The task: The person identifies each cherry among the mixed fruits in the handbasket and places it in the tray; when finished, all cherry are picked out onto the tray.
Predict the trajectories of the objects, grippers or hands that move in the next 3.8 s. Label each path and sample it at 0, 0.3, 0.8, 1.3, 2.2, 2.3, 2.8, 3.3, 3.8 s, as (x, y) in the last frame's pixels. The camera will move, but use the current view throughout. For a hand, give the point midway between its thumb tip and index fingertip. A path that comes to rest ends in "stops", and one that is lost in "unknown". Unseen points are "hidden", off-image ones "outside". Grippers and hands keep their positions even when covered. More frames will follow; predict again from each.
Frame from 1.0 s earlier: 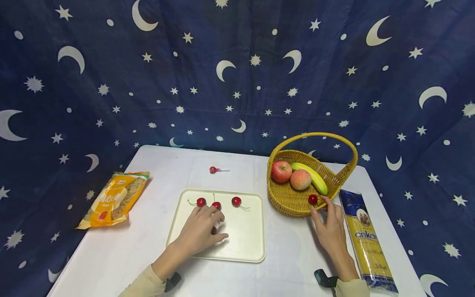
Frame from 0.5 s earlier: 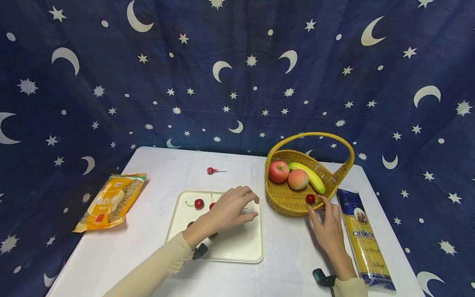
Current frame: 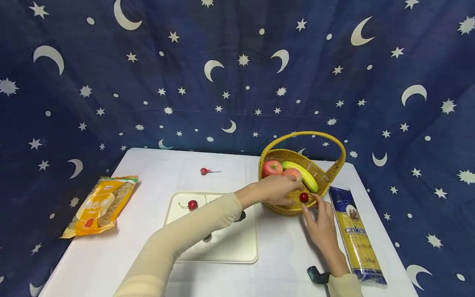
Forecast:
red cherry: (304, 197) (304, 197) (304, 197) (303, 194) (303, 189) (302, 187) (270, 188) (227, 206) (224, 224)
left hand: (300, 198) (310, 193) (309, 198) (309, 200) (307, 192) (305, 190) (273, 191) (230, 210) (228, 228)

